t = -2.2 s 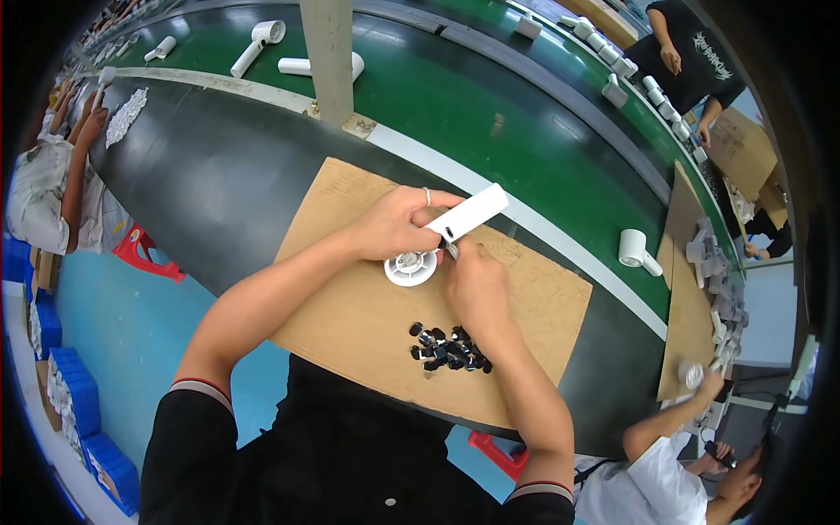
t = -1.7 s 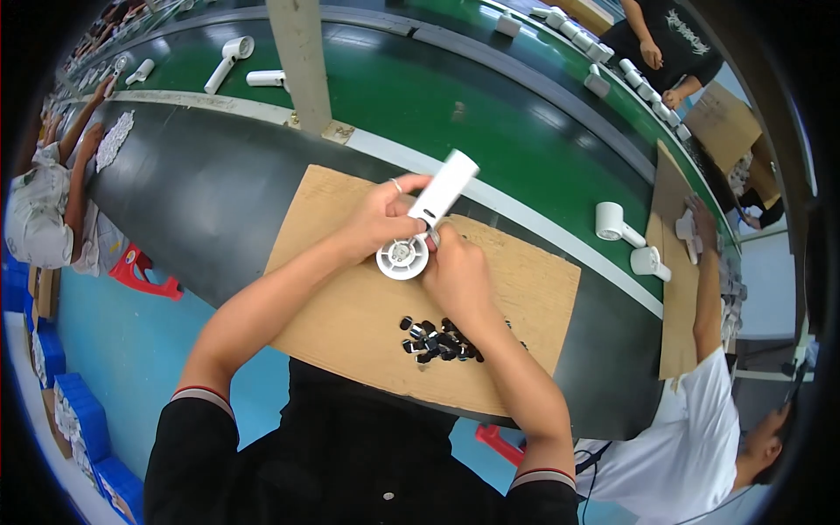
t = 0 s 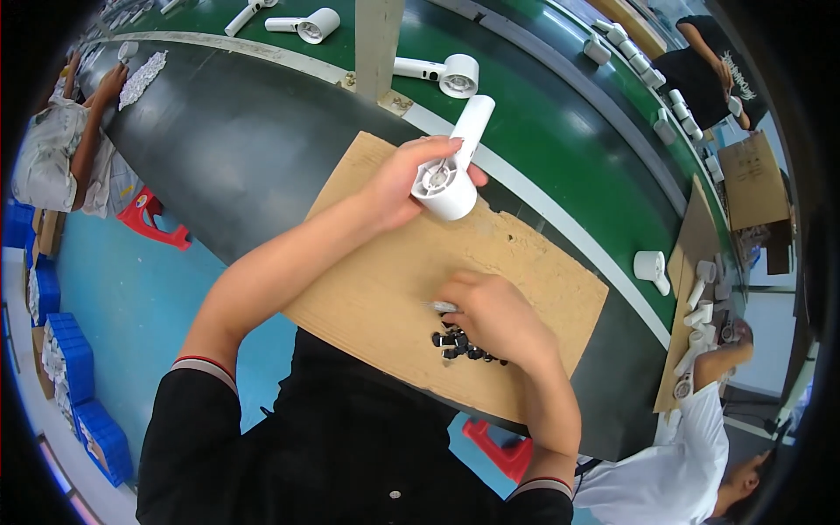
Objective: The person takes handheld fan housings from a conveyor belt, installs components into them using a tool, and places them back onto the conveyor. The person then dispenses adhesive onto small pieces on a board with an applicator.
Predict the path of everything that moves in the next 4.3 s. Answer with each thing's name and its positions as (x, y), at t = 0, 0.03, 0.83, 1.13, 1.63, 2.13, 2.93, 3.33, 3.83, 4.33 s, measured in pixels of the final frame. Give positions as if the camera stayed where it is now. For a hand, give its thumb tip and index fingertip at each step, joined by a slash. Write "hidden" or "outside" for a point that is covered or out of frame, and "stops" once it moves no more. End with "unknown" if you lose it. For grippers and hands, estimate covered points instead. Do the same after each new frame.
white handheld fan housing: (455, 161) (454, 161) (485, 217) (477, 215) (480, 224) (483, 234) (472, 171) (448, 145) (417, 70) (417, 70)
white handheld fan housing: (652, 269) (652, 269) (652, 269) (652, 269) (652, 269) (652, 269) (652, 269) (652, 269) (601, 197) (558, 223)
small metal tweezers: (445, 307) (451, 303) (504, 239) (501, 251) (483, 239) (477, 249) (472, 228) (502, 227) (524, 222) (549, 218)
left hand: (448, 138)/(477, 150) (450, 142)/(476, 154) (470, 215)/(494, 189) (469, 217)/(494, 182) (465, 228)/(498, 197) (465, 239)/(504, 215) (456, 171)/(451, 159) (437, 127)/(442, 134) (433, 108)/(477, 123) (468, 158)/(508, 206)
right hand: (454, 322)/(446, 305) (461, 315)/(454, 298) (486, 233)/(493, 225) (487, 241)/(484, 230) (480, 249)/(483, 236) (483, 262)/(487, 256) (474, 242)/(479, 242) (502, 237)/(506, 239) (583, 214)/(608, 196) (529, 228)/(552, 204)

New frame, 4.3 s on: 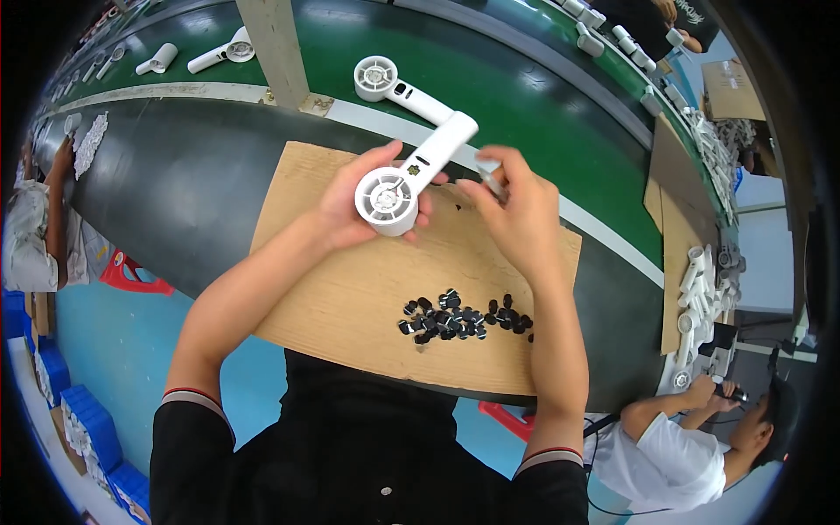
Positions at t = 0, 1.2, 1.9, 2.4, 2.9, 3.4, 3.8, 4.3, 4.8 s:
white handheld fan housing: (413, 173) (413, 188) (419, 190) (405, 191) (417, 202) (419, 207) (418, 210) (341, 153) (333, 154)
small metal tweezers: (491, 177) (441, 205) (445, 207) (440, 220) (431, 214) (430, 218) (424, 222) (420, 205) (458, 182)
left hand: (390, 137)/(444, 175) (405, 177)/(429, 163) (403, 181)/(432, 166) (397, 196)/(417, 151) (404, 207)/(436, 166) (401, 209)/(438, 169) (401, 211)/(441, 172) (382, 153)/(384, 137) (380, 157)/(381, 149)
right hand: (471, 193)/(491, 163) (428, 201)/(424, 189) (428, 202)/(424, 190) (427, 212)/(420, 200) (429, 223)/(436, 215) (428, 227)/(435, 218) (426, 230)/(436, 226) (422, 219)/(426, 217) (412, 200)/(440, 201)

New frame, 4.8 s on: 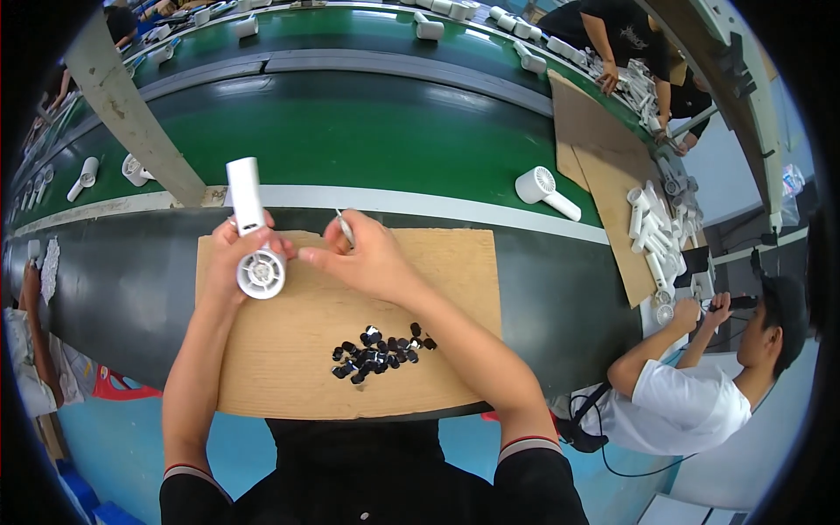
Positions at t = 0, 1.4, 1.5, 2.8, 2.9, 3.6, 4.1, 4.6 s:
white handheld fan housing: (253, 231) (114, 183) stops
white handheld fan housing: (546, 192) (468, 148) (395, 159) (277, 223) (292, 227) (300, 249) (292, 250) (294, 257)
small metal tweezers: (345, 228) hidden hidden (351, 334) (357, 293) (334, 258) (345, 253) (327, 261)
left hand: (270, 231)/(272, 222) (248, 201)/(295, 190) (265, 215)/(314, 207) (277, 203)/(292, 195) (290, 212)/(302, 197) (291, 247)/(314, 216) (289, 259)/(307, 208) (291, 265)/(316, 217)
right hand: (308, 260)/(336, 251) (447, 162)/(486, 131) (379, 185)/(434, 142) (362, 328)/(348, 322) (355, 294)/(343, 284) (314, 258)/(301, 249) (320, 261)/(319, 249) (334, 270)/(333, 259)

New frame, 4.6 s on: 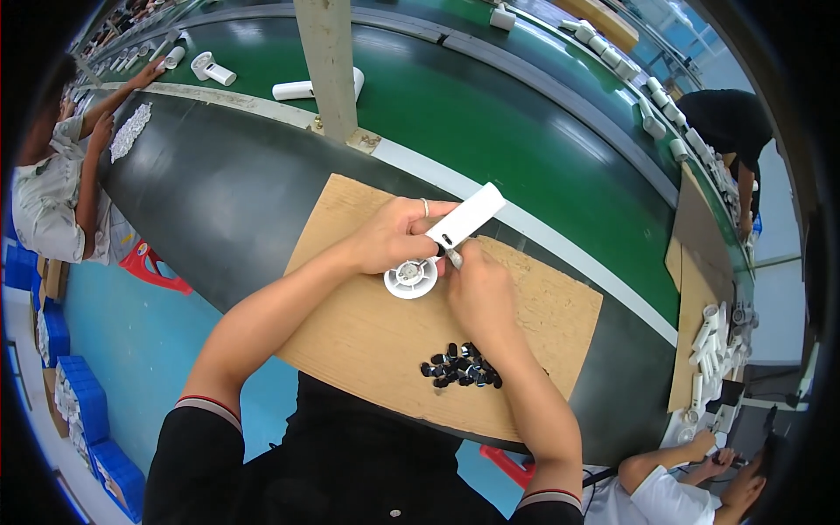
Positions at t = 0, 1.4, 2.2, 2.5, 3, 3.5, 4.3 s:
white handheld fan housing: (441, 243) (428, 244) (435, 259) (420, 199) (398, 189) (394, 174) (441, 111)
small metal tweezers: (454, 257) (449, 264) (440, 276) (449, 260) (432, 267) (593, 224) (565, 202)
small black oval piece: (440, 251) (428, 252) (434, 264) (421, 208) hidden hidden hidden
left hand: (432, 248)/(471, 213) (415, 253)/(460, 217) (420, 265)/(465, 237) (428, 210)/(442, 182) (419, 183)/(420, 187) (398, 162)/(422, 160) (463, 105)/(460, 108)
right hand: (457, 268)/(460, 258) (449, 275)/(458, 271) (449, 288)/(454, 283) (446, 272)/(453, 266) (439, 281)/(448, 277) (569, 214)/(579, 230) (562, 213)/(566, 221)

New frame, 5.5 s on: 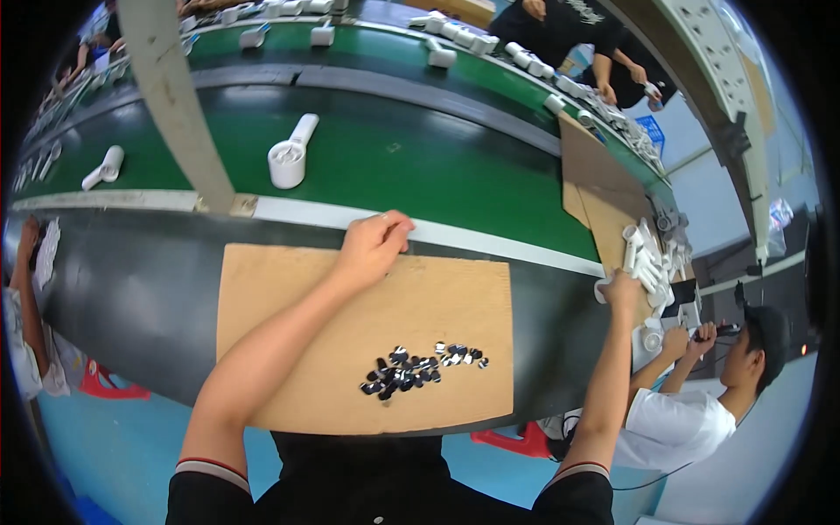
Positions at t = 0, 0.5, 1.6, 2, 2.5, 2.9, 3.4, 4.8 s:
white handheld fan housing: (608, 290) (569, 251) (368, 230) (368, 240) (362, 246) (374, 256) (370, 254) (375, 268)
small metal tweezers: hidden hidden (444, 355) (442, 347) (436, 303) (404, 260) (394, 274) (392, 280)
left hand: (405, 226)/(408, 230) (430, 246)/(427, 241) (377, 190)/(393, 206) (379, 228)/(379, 207) (369, 234)/(380, 210) (369, 246)/(389, 216) (367, 256)/(381, 217) (363, 274)/(395, 235)
right hand: (603, 290)/(614, 274) (570, 266)/(589, 243) (464, 358)/(444, 345) (453, 352)/(445, 335) (439, 310)/(435, 297) (390, 264)/(390, 255) (393, 277)/(380, 256) (404, 291)/(407, 288)

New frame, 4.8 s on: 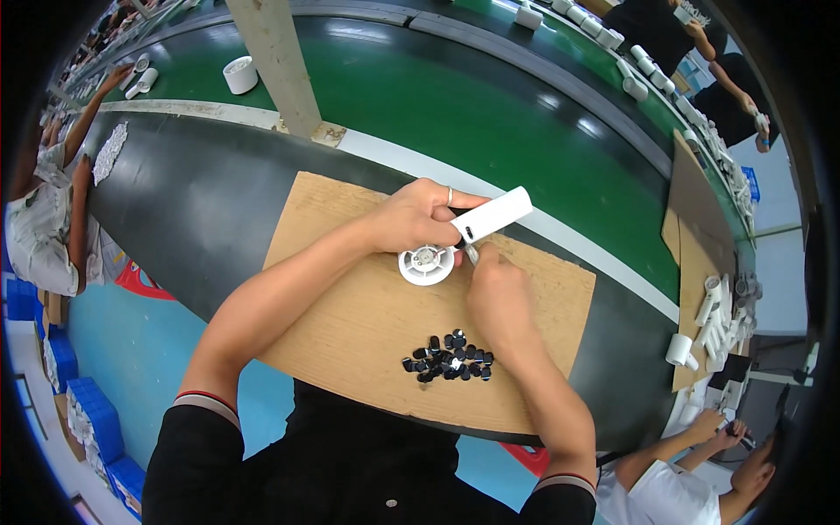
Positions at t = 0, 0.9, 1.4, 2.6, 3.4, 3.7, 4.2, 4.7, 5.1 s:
white handheld fan housing: (461, 236) (429, 187) (430, 165) (348, 89) stops
white handheld fan housing: (681, 352) (681, 352) (681, 352) (682, 355) (439, 188) (443, 201) (463, 233) (462, 229) (451, 242)
small metal tweezers: (472, 253) (471, 250) (588, 224) hidden (559, 384) (558, 380) (531, 247) (499, 255) (491, 270)
small black oval piece: hidden hidden hidden (546, 383) (537, 372) (537, 363) (487, 232) (462, 235) hidden
left hand: (445, 238)/(491, 207) (452, 185)/(450, 180) (397, 129)/(432, 141) (407, 127)/(447, 137) (438, 171)/(456, 175) (458, 195)/(474, 173) (456, 226)/(484, 185) (455, 224)/(489, 192) (460, 243)/(488, 190)
right hand: (481, 269)/(486, 267) (471, 264)/(480, 262) (545, 221)/(566, 242) (674, 344)/(692, 341) (553, 379)/(554, 370) (555, 374)/(553, 364) (496, 239)/(498, 230) (470, 243)/(476, 234) (474, 259)/(471, 245)

